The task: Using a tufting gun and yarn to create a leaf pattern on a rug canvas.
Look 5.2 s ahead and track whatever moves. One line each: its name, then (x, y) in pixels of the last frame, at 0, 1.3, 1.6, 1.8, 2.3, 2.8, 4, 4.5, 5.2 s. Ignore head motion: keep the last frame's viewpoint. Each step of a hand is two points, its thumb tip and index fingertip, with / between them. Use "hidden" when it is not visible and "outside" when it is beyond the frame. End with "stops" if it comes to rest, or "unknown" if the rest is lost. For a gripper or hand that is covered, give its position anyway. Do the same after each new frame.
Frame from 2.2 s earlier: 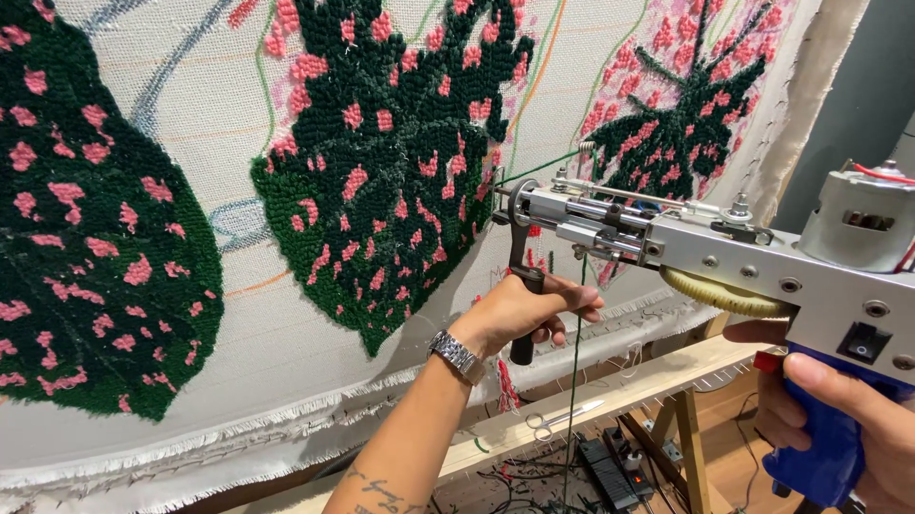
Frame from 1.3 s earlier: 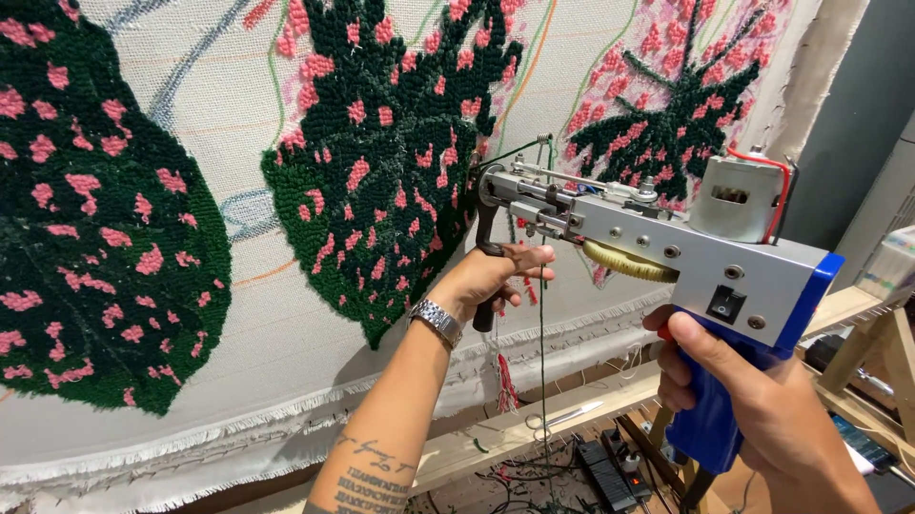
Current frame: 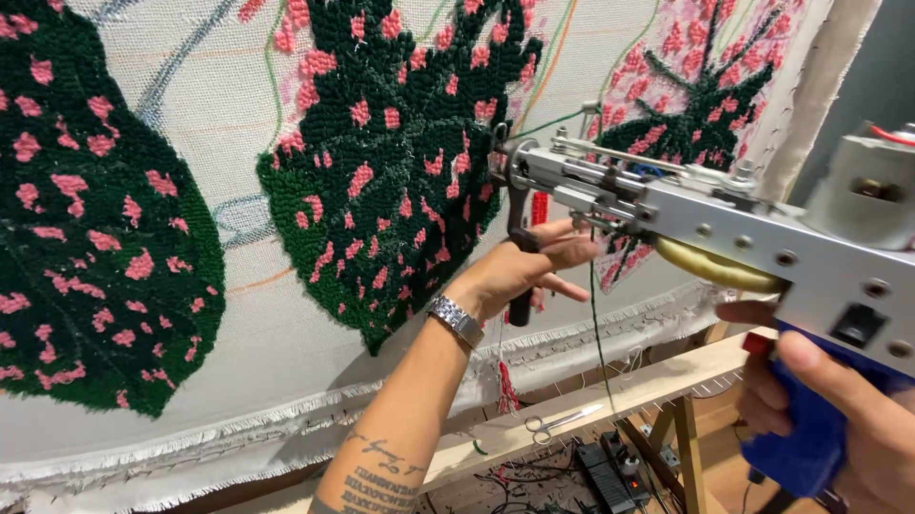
blue and silver tufting gun: (743, 243) (788, 293) (782, 290) (769, 286) (706, 264) (708, 258) (821, 268) (858, 279) (853, 310)
green yarn strand: (596, 321) (613, 360) (607, 361) (603, 355) (580, 340) (620, 321) (669, 336) (706, 347) (667, 389)
left hand: (568, 258)/(582, 222) (617, 322)/(611, 328) (618, 321)/(605, 327) (613, 314)/(600, 321) (578, 265)/(582, 276) (575, 256)/(576, 263) (643, 280)/(657, 266) (659, 290)/(671, 275) (649, 352)/(662, 339)
right hand: (793, 343)/(732, 324) (836, 392)/(784, 380) (820, 387)/(775, 375) (813, 382)/(767, 362) (717, 350)/(693, 332) (716, 340)/(689, 341) (875, 377)/(819, 350) outside/(823, 364) outside/(836, 395)

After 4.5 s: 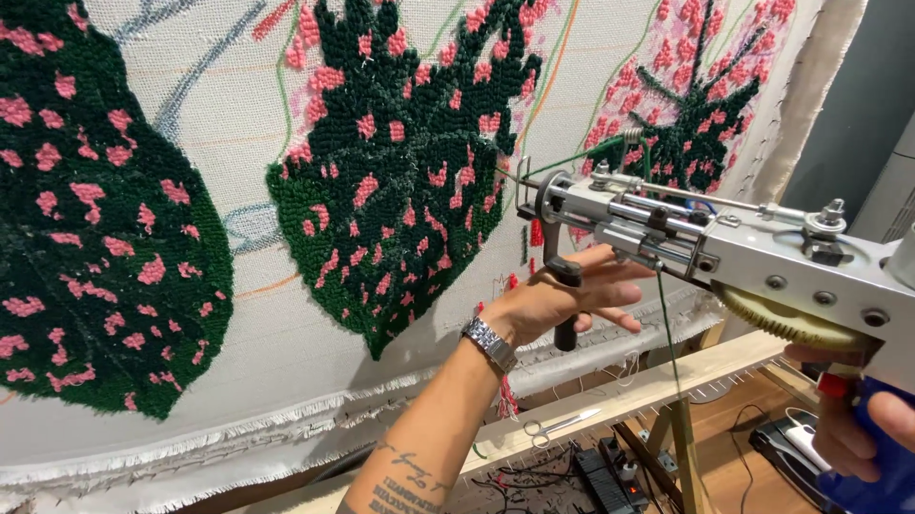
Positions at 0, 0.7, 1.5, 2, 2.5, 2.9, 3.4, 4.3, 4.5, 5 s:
blue and silver tufting gun: (808, 278) (805, 308) (622, 226) (513, 194) (545, 211) (559, 229) (621, 274) (754, 289) (799, 271) (791, 264)
green yarn strand: (671, 343) (636, 382) (506, 365) (451, 343) (429, 367) (414, 385) (457, 390) (534, 397) (581, 352) (602, 343)
left hand: (627, 290)/(640, 277) (620, 348)/(632, 336) (455, 313)/(481, 308) (374, 307)/(399, 295) (384, 304)/(413, 300) (390, 310)/(414, 313) (454, 326)/(469, 320) (543, 337)/(541, 315) (559, 332)/(554, 305) (556, 329)/(547, 290)
right hand: (867, 388)/(785, 360) (890, 401)/(798, 388) (577, 455)/(609, 474) (854, 320)/(839, 330) outside (588, 304)/(600, 293) (699, 333)/(633, 348) (819, 362)/(747, 364) (869, 353)/(791, 351) (858, 346)/(788, 341)

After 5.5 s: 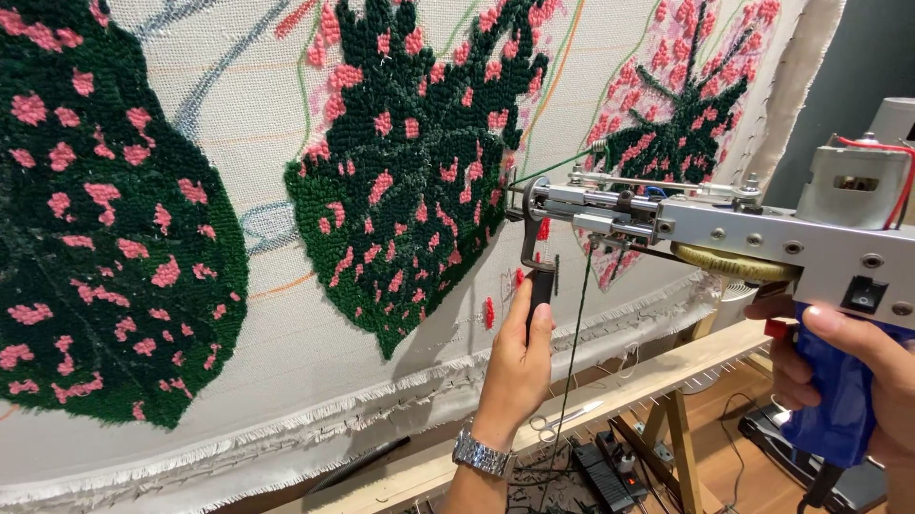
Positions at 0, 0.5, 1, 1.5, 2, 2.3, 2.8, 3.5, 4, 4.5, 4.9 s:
blue and silver tufting gun: (755, 240) (715, 225) (681, 236) (687, 225) (693, 219) (697, 213) (726, 207) (823, 241) (861, 240) (816, 245) (824, 247)
green yarn strand: (579, 321) (569, 308) (554, 310) (560, 307) (583, 291) (576, 292) (606, 280) (626, 316) (649, 324) (604, 341) (616, 343)
left hand: (545, 308)/(536, 273) (527, 290)/(519, 257) (509, 279)/(509, 253) (508, 269)/(508, 243) (510, 264)/(509, 236) (508, 256)/(508, 227) (523, 257)/(519, 227) (645, 262)/(649, 255) (654, 269)/(666, 260) (614, 307)/(622, 310) (638, 290)/(642, 288)
right hand: (819, 312)/(758, 315) (756, 298)/(727, 297) (702, 305)/(675, 316) (707, 293)/(684, 309) (711, 288)/(685, 302) (710, 280)/(687, 297) (761, 286)/(715, 287) (885, 337)/(802, 322) outside/(815, 315) (882, 325)/(790, 316) (881, 330)/(790, 319)

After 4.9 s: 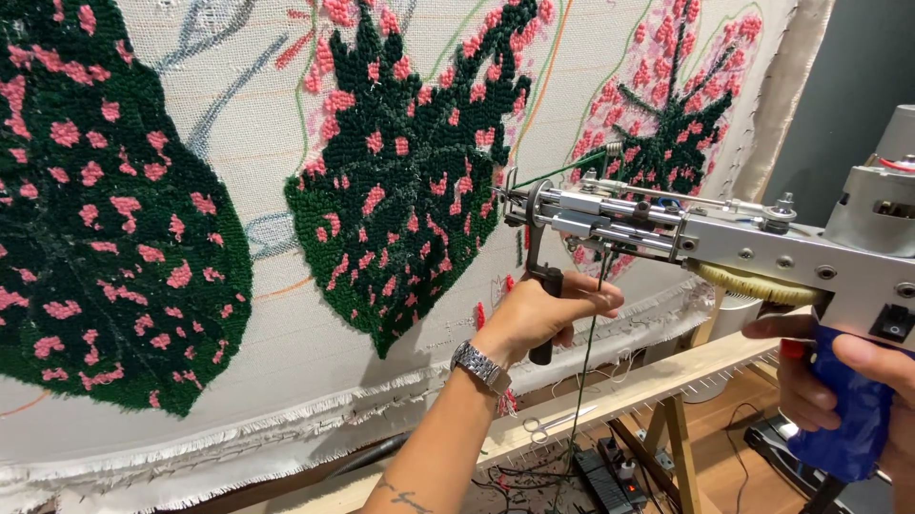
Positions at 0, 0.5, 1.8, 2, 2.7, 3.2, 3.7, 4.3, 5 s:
blue and silver tufting gun: (783, 261) (790, 258) (747, 242) (740, 238) (689, 225) (666, 225) (679, 209) (722, 213) (765, 227)
green yarn strand: (588, 350) (596, 348) (578, 333) (576, 332) (557, 318) (550, 310) (554, 278) (589, 303) (594, 310)
left hand: (607, 300)/(614, 298) (617, 284)/(614, 289) (590, 276)/(601, 285) (590, 271)/(599, 285) (572, 250)/(572, 271) (561, 241)/(558, 259) (565, 227)/(564, 237) (583, 237)/(584, 220) (602, 247)/(618, 249)
right hand: (843, 342)/(763, 330) (845, 337)/(778, 341) (809, 315)/(746, 315) (797, 312)/(735, 313) (720, 295)/(687, 298) (686, 288)/(666, 303) (696, 271)/(670, 290) (764, 297)/(710, 290) (823, 317)/(747, 302)

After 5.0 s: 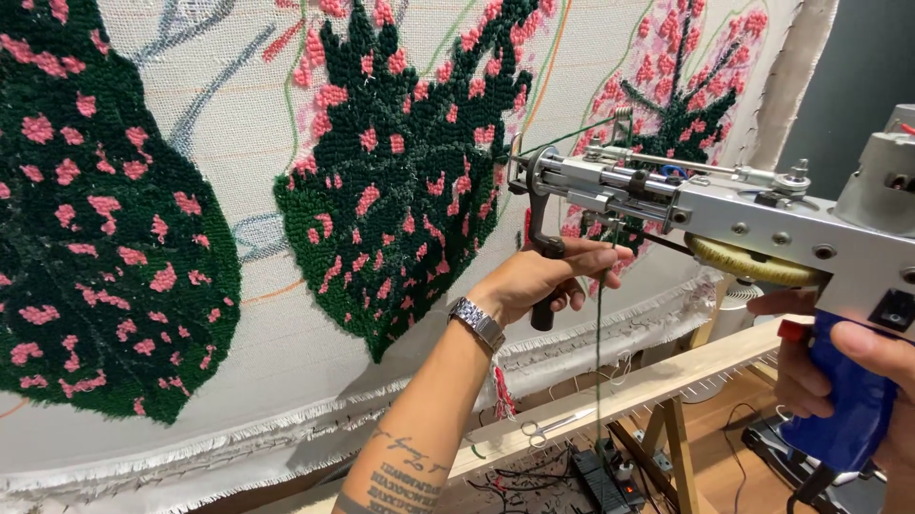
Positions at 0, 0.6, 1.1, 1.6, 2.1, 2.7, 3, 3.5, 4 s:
blue and silver tufting gun: (779, 236) (779, 251) (758, 255) (748, 243) (679, 229) (672, 235) (672, 232) (692, 214) (776, 245)
green yarn strand: (599, 321) (602, 340) (594, 346) (587, 336) (564, 320) (561, 322) (567, 315) (571, 279) (650, 323)
left hand: (608, 256)/(624, 258) (608, 287)/(622, 291) (605, 302)/(605, 309) (601, 288)/(600, 299) (572, 257)/(566, 271) (561, 250)/(558, 259) (561, 247)/(558, 249) (565, 230)/(570, 229) (618, 269)/(633, 244)
right hand: (841, 331)/(757, 313) (842, 337)/(756, 323) (824, 336)/(752, 332) (805, 321)/(741, 312) (707, 300)/(685, 306) (691, 306)/(664, 311) (693, 303)/(673, 315) (715, 290)/(686, 300) (836, 344)/(772, 324)

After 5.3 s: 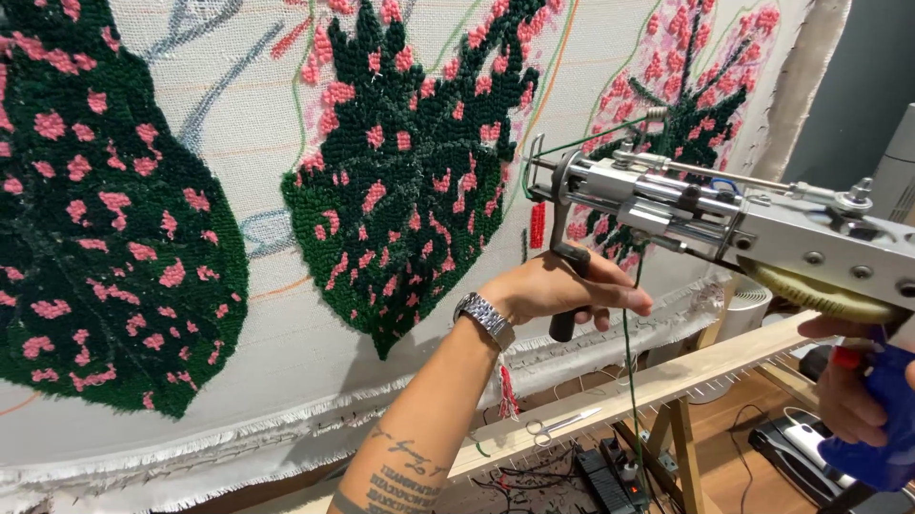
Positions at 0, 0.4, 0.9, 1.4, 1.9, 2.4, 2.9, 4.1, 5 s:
blue and silver tufting gun: (836, 260) (782, 259) (764, 249) (721, 238) (679, 234) (701, 219) (715, 210) (773, 261) (609, 321)
green yarn strand: (628, 343) (611, 345) (610, 339) (597, 325) (585, 313) (614, 300) (611, 291) (604, 343) (497, 378)
small silver scissors: (556, 424) (556, 424) (556, 424) (556, 424) (556, 424) (556, 424) (556, 424) (556, 424) (576, 453)
left hand: (636, 302)/(642, 306) (616, 295)/(625, 303) (613, 291)/(616, 302) (588, 260)/(601, 271) (569, 240)/(572, 256) (577, 224)/(586, 235) (584, 213)/(599, 217) (588, 283)/(608, 284) (451, 327)/(464, 338)
right hand: (906, 358)/(796, 332) (843, 343)/(762, 332) (825, 332)/(754, 321) (765, 312)/(726, 301) (701, 307)/(674, 312) (721, 294)/(690, 299) (746, 291)/(703, 287) (857, 329)/(752, 315) (599, 436)/(597, 427)

